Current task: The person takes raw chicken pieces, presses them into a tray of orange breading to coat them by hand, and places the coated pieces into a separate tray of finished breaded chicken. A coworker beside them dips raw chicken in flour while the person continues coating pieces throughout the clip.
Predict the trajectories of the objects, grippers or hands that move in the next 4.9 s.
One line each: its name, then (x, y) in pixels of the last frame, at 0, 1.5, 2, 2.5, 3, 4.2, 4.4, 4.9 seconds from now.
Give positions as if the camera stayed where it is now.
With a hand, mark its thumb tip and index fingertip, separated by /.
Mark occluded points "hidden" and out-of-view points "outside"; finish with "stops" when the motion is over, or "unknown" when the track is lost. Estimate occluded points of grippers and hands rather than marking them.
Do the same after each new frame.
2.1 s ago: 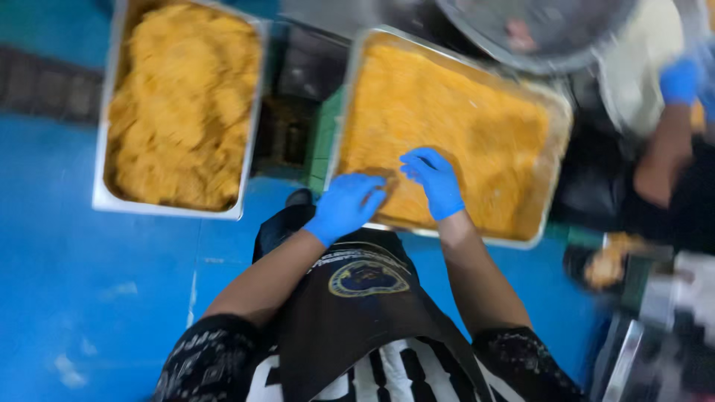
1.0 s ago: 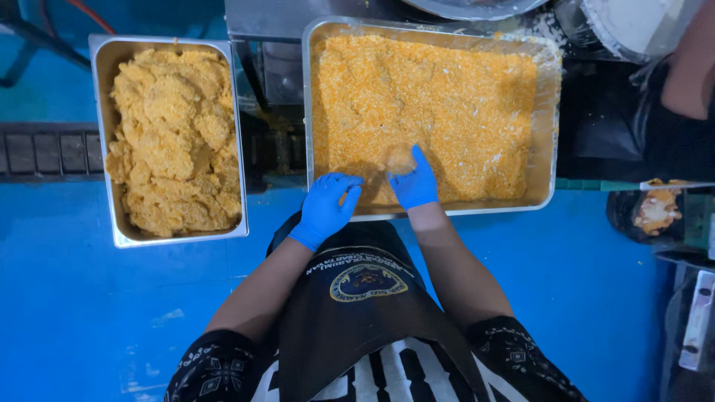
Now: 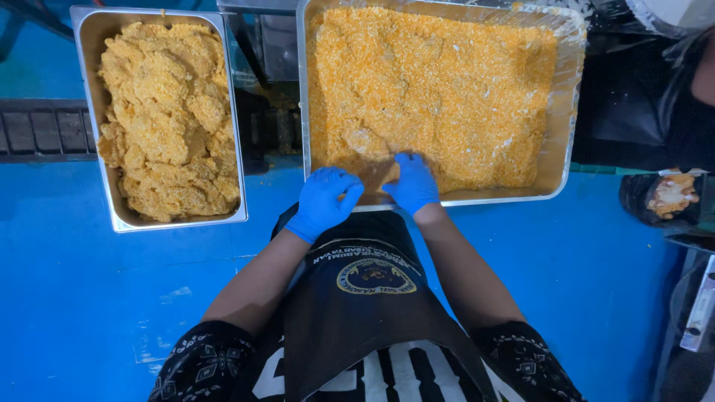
breaded chicken piece: (365, 140) hidden hidden (382, 109) (354, 130) hidden hidden hidden
left hand: (359, 188)/(358, 186) (377, 209)/(359, 200) (373, 197)/(357, 196) (376, 193)/(357, 195) (377, 201)/(357, 199) (382, 195)/(358, 196) (380, 201)/(355, 200) (380, 203)/(353, 201)
right hand: (383, 184)/(395, 153) (394, 151)/(406, 132) (367, 130)/(380, 131) (378, 122)/(388, 99) (380, 172)/(388, 150) (352, 142)/(360, 96) (351, 152)/(341, 112) (373, 145)/(379, 128)

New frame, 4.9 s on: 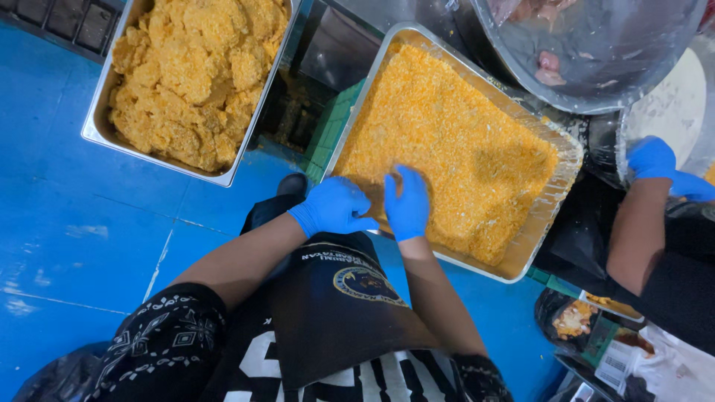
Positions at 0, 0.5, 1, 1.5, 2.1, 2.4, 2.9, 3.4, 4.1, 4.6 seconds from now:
breaded chicken piece: hidden (381, 156) (384, 154) (387, 152) (364, 146) hidden hidden hidden hidden (460, 154)
left hand: (372, 227)/(348, 215) (374, 224)/(349, 214) (378, 221)/(353, 213) (379, 222)/(354, 213) (374, 226)/(350, 216) (374, 227)/(348, 216) (379, 221)/(352, 213) (375, 229)/(350, 218) (384, 221)/(359, 214) (392, 223)/(370, 215)
right hand: (385, 175)/(396, 162) (375, 185)/(389, 159) (376, 167)/(377, 141) (411, 154)/(409, 140) (406, 169)/(386, 161) (379, 156)/(379, 160) (407, 141)/(421, 130) (390, 178)/(395, 169) (387, 147)/(389, 154) (452, 153)/(460, 159)

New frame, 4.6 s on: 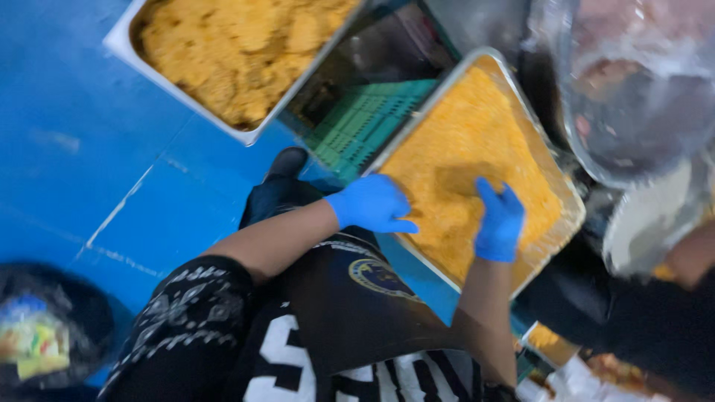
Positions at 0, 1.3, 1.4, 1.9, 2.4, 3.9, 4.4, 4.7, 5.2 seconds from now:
breaded chicken piece: hidden hidden hidden hidden (451, 220) (423, 194) stops
left hand: (412, 231)/(389, 217) (195, 198)/(207, 208) (219, 169)/(227, 181) (383, 205)/(378, 202) (389, 199)/(390, 189) (389, 196)/(390, 186) (391, 197)/(391, 187) (389, 198)/(390, 187) (390, 199)/(391, 179)
right hand: (481, 183)/(486, 190) (236, 85)/(238, 90) (292, 130)/(289, 125) (425, 228)/(418, 217) (435, 215)/(444, 208) (398, 225)/(409, 209) (377, 210)/(395, 202) (387, 219)/(390, 217) (405, 231)/(402, 227)

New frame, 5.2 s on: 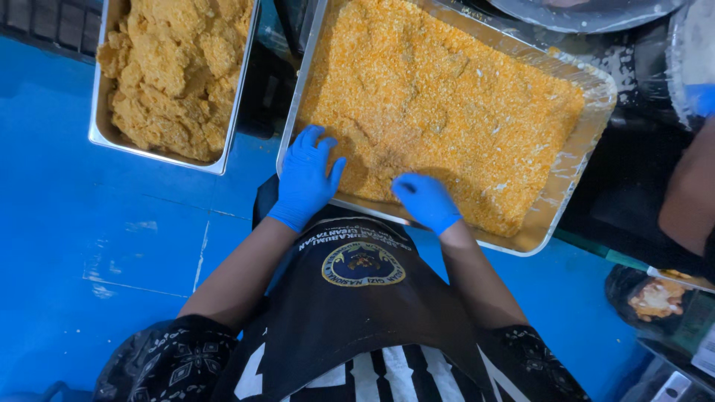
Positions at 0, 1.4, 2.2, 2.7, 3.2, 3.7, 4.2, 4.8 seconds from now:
breaded chicken piece: (356, 140) (352, 131) (354, 79) (361, 120) stops
small crumb-coated scrap: hidden hidden (394, 177) (408, 174) (420, 172) (510, 263) hidden hidden
left hand: (342, 162)/(332, 142) (331, 151)/(321, 112) (326, 145)/(316, 106) (324, 150)/(319, 113) (322, 144)/(329, 117) (437, 173)/(441, 173) (495, 257)/(488, 263) (506, 270)/(506, 273)
right hand: (395, 190)/(395, 187) (354, 152)/(361, 123) (376, 110)/(380, 80) (409, 186)/(409, 169) (426, 177)/(412, 167) (508, 261)/(498, 249) (454, 323)/(449, 311) outside/(681, 396)

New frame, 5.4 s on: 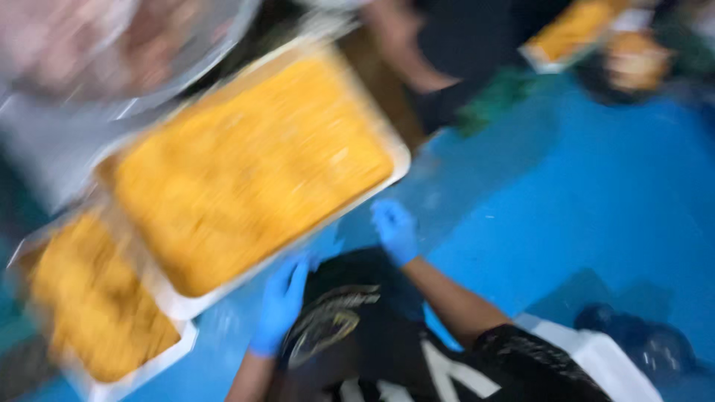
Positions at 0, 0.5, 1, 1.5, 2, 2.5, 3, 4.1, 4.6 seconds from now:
breaded chicken piece: (178, 237) (178, 237) (178, 237) (197, 233) (214, 230) (228, 227) (176, 207) (186, 227) hidden
left hand: (301, 271)/(310, 267) (214, 300)/(213, 285) (212, 256)/(201, 250) (220, 260)/(221, 260) (223, 259)/(226, 271) (220, 260)/(223, 272) (220, 257)/(224, 269) (220, 264)/(223, 275) (220, 261)/(224, 266)
right hand: (376, 211)/(373, 209) (263, 216)/(262, 202) (235, 200)/(235, 196) (210, 258)/(176, 224) (225, 222)/(213, 204) (232, 230)/(247, 221) (191, 192)/(190, 186) (231, 208)/(226, 215) (203, 257)/(169, 226)

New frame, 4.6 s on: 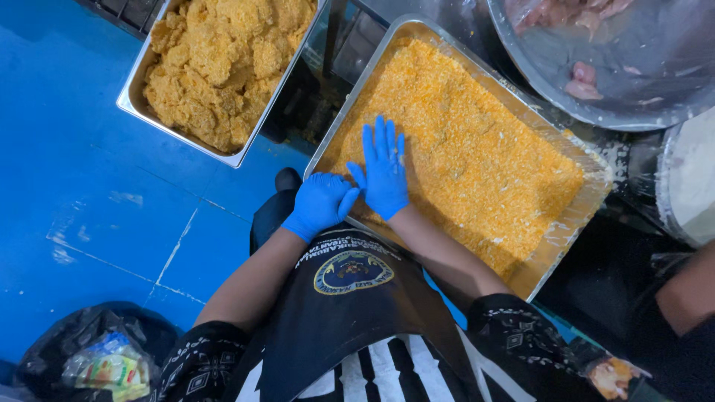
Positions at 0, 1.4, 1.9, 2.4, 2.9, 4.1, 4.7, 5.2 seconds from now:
breaded chicken piece: hidden (395, 156) (410, 98) (202, 32) outside hidden hidden hidden
left hand: (357, 195)/(349, 194) (364, 196)/(349, 201) (315, 176)/(312, 187) (133, 171)/(157, 186) (117, 203)/(145, 216) (356, 174)/(362, 145) (365, 176)/(368, 156) (398, 163)/(405, 146)
right hand: (346, 166)/(364, 124) (401, 170)/(410, 154) (413, 106)/(412, 87) (192, 31)/(192, 16) outside (367, 206)/(367, 188) (373, 179)/(375, 173) (420, 163)/(406, 152)

